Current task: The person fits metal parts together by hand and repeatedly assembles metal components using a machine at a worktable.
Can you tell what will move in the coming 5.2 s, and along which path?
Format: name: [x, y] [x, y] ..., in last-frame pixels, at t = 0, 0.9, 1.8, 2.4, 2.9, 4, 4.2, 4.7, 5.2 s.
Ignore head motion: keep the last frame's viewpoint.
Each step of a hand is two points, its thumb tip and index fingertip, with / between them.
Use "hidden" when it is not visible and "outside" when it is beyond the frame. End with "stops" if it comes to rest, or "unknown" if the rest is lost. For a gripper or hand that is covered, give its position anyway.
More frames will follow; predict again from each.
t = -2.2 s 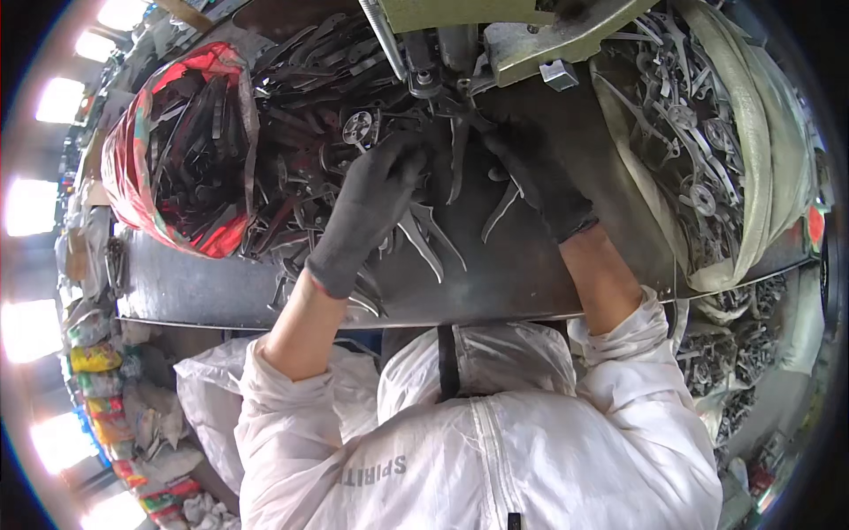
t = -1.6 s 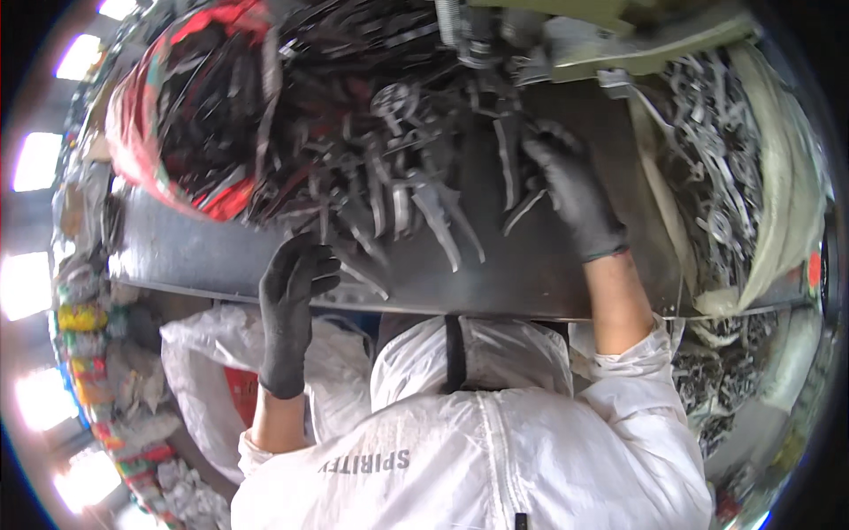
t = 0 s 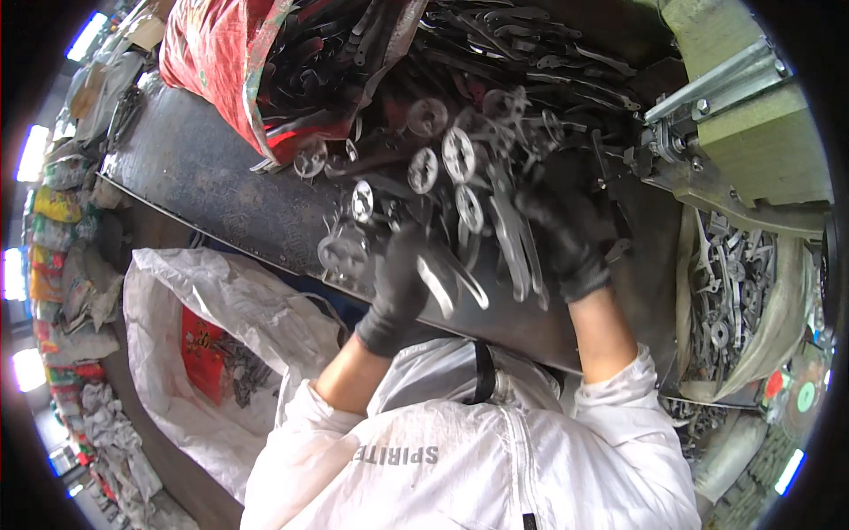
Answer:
bunch of assembled metal plier tools: [440, 201] [137, 418] hidden hidden hidden hidden hidden hidden hidden
metal plier tool with round head: hidden hidden hidden [711, 236] [682, 275] [679, 222] [672, 214] [633, 202] [644, 209]
curved metal lever handle: hidden hidden hidden hidden hidden [611, 183] [611, 175] [579, 202] [600, 229]
left hand: [426, 243]/[431, 230] [180, 446]/[175, 423] [356, 181]/[343, 162] [480, 150]/[490, 118] [481, 138]/[484, 117] [610, 192]/[605, 198] [619, 185]/[611, 193] [540, 164]/[535, 136] [505, 170]/[501, 142]
right hand: [527, 199]/[511, 186] [163, 451]/[142, 389] [716, 194]/[725, 177] [688, 232]/[698, 211] [661, 292]/[662, 267] [656, 210]/[650, 194] [644, 207]/[639, 189] [617, 209]/[616, 193] [628, 221]/[622, 207]

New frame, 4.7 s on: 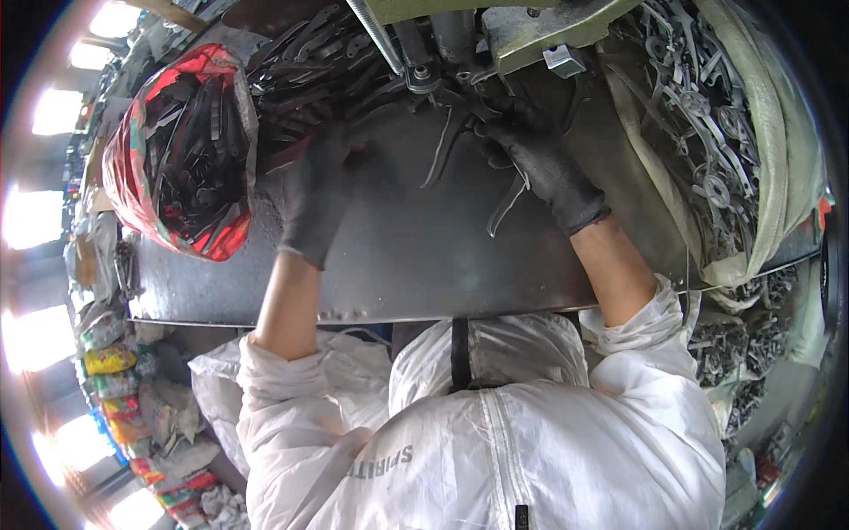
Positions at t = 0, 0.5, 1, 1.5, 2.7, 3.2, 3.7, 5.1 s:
metal plier tool with round head: [467, 113] [469, 114] [393, 167] [323, 227] stops
metal plier tool with round head: hidden hidden hidden [538, 107] [472, 107] [467, 109] hidden [378, 205]
metal plier tool with round head: hidden hidden hidden hidden hidden hidden [539, 98] [476, 111]
curved metal lever handle: [442, 146] [472, 158] hidden hidden hidden hidden hidden hidden
curved metal lever handle: hidden [352, 152] [478, 128] [412, 176] [439, 144] [471, 158] hidden hidden
curved metal lever handle: hidden hidden hidden hidden [349, 196] [370, 180] [434, 185] [441, 144]
left hand: [374, 143]/[360, 122] [353, 167]/[342, 146] [475, 171]/[472, 145] [427, 126]/[433, 135] [367, 143]/[381, 146] [380, 151]/[390, 134] [443, 144]/[449, 140] [353, 128]/[350, 118]
right hand: [483, 126]/[480, 110] [493, 132]/[488, 121] [489, 129]/[487, 113] [543, 93]/[544, 80] [488, 116]/[483, 97] [495, 134]/[489, 119] [544, 112]/[553, 104] [488, 133]/[489, 110]

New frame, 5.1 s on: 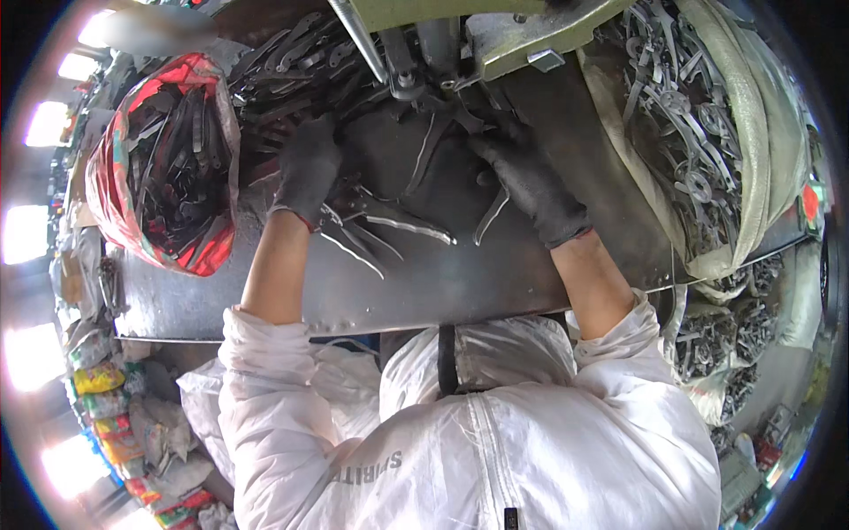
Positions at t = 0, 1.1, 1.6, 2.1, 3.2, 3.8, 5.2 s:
metal plier tool with round head: [462, 117] [393, 123] [376, 215] [376, 215] [358, 202] [373, 218] [442, 229]
metal plier tool with round head: hidden hidden [620, 59] [463, 109] [454, 128] [458, 151] [365, 197]
curved metal lever handle: hidden [472, 143] [386, 173] [426, 124] [455, 169] hidden hidden
left hand: [340, 135]/[336, 125] [468, 184]/[462, 168] [407, 178]/[407, 183] [425, 126]/[434, 124] [339, 258]/[351, 226] [327, 215]/[339, 202] [378, 225]/[386, 201]
right hand: [474, 138]/[474, 115] [462, 158]/[471, 111] [620, 82]/[623, 61] [472, 121]/[465, 101] [470, 137]/[463, 127] [454, 156]/[445, 129] [481, 241]/[430, 186]

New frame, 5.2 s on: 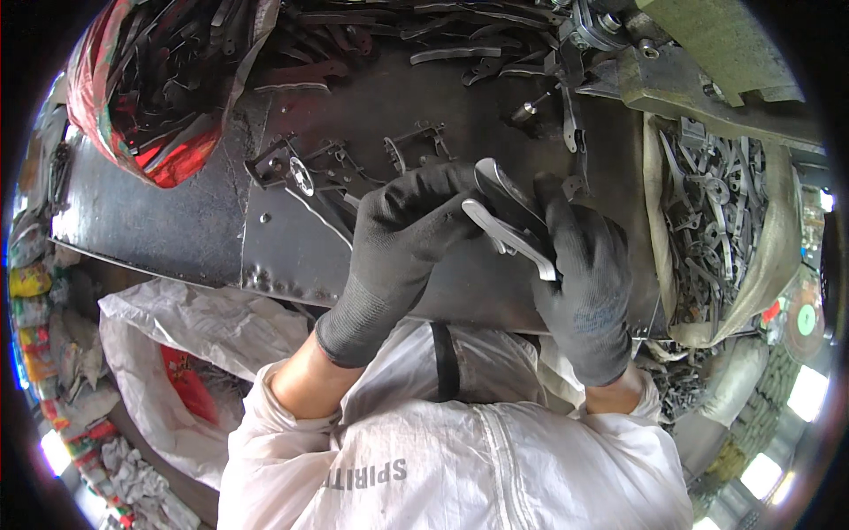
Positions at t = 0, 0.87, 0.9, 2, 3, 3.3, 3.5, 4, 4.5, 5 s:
metal plier tool with round head: [517, 232] [511, 237] [510, 237] [518, 242] [516, 249] [517, 261] [515, 262] [527, 257] [517, 251] [513, 256]
left hand: [470, 204]/[480, 176] [454, 198]/[465, 194] [456, 198]/[468, 193] [459, 210]/[459, 208] [465, 198]/[467, 196] [455, 191]/[466, 199] [440, 193]/[461, 200] [417, 197]/[406, 160] [477, 216]/[470, 204] [460, 203]/[460, 201]
right hand: [547, 259]/[539, 182] [538, 261]/[527, 186] [536, 260]/[525, 186] [495, 277]/[500, 254] [495, 277]/[496, 247] [501, 267]/[487, 246] [509, 262]/[483, 241] [520, 254]/[493, 230] [495, 266]/[489, 255] [487, 264]/[481, 264]

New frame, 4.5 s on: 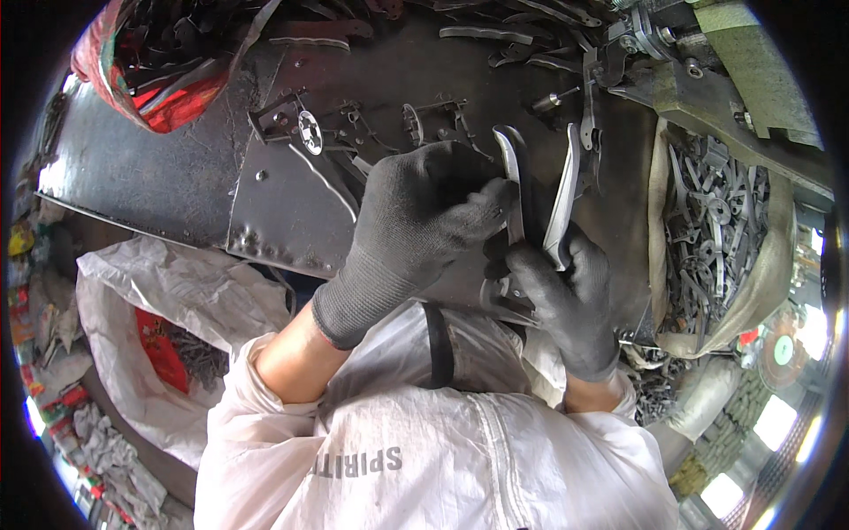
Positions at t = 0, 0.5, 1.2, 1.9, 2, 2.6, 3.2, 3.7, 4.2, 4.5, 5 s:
metal plier tool with round head: [535, 238] [530, 243] [523, 239] [532, 267] [532, 266] [631, 272] [555, 244] [521, 239] [512, 237] [539, 250] [522, 258]
left hand: [505, 196]/[496, 183] [491, 180]/[488, 178] [478, 167]/[477, 171] [478, 186]/[480, 186] [480, 191]/[483, 185] [434, 156]/[437, 158] [406, 184]/[398, 162] [487, 209]/[476, 177] [479, 195]/[476, 196] [364, 186]/[374, 166] [452, 199]/[453, 184]
right hand: [516, 251]/[507, 238] [509, 247]/[498, 247] [502, 257]/[515, 255] [536, 267]/[496, 222] [527, 278]/[499, 227] [642, 276]/[550, 208] [604, 240]/[516, 193] [512, 258]/[509, 195] [505, 257]/[510, 194] [566, 254]/[504, 200] [555, 269]/[506, 210]

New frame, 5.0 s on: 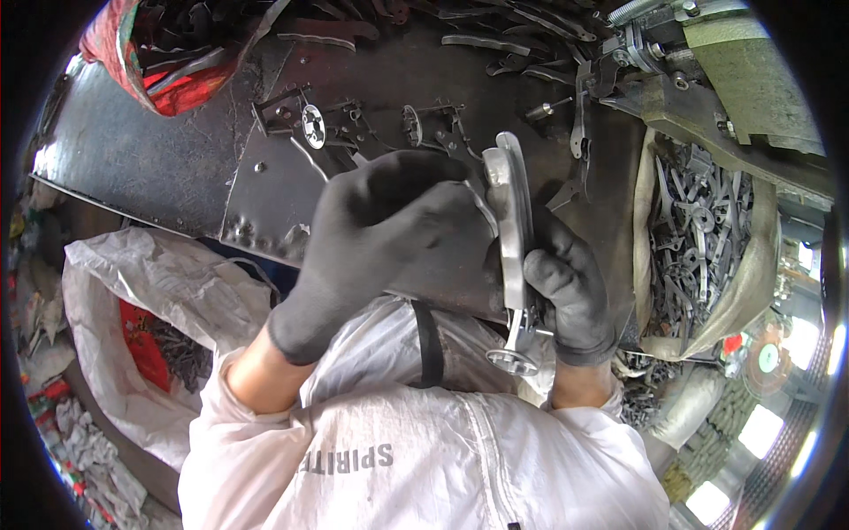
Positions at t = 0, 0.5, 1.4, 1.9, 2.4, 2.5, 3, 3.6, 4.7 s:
metal plier tool with round head: [513, 252] [503, 259] [502, 261] [498, 243] [513, 265] [523, 262] [531, 260] [586, 228] [578, 163]
left hand: [450, 192]/[450, 178] [486, 205]/[481, 201] [465, 201]/[474, 189] [476, 206]/[468, 207] [482, 209]/[475, 212] [476, 204]/[473, 211] [402, 177]/[408, 151] [440, 217]/[474, 181] [470, 247]/[474, 235]
right hand: [545, 260]/[498, 207] [531, 274]/[483, 228] [526, 257]/[478, 219] [498, 256]/[506, 202] [564, 263]/[482, 215] [563, 272]/[479, 214] [550, 258]/[486, 212] [555, 240]/[505, 196] [532, 196]/[536, 168]

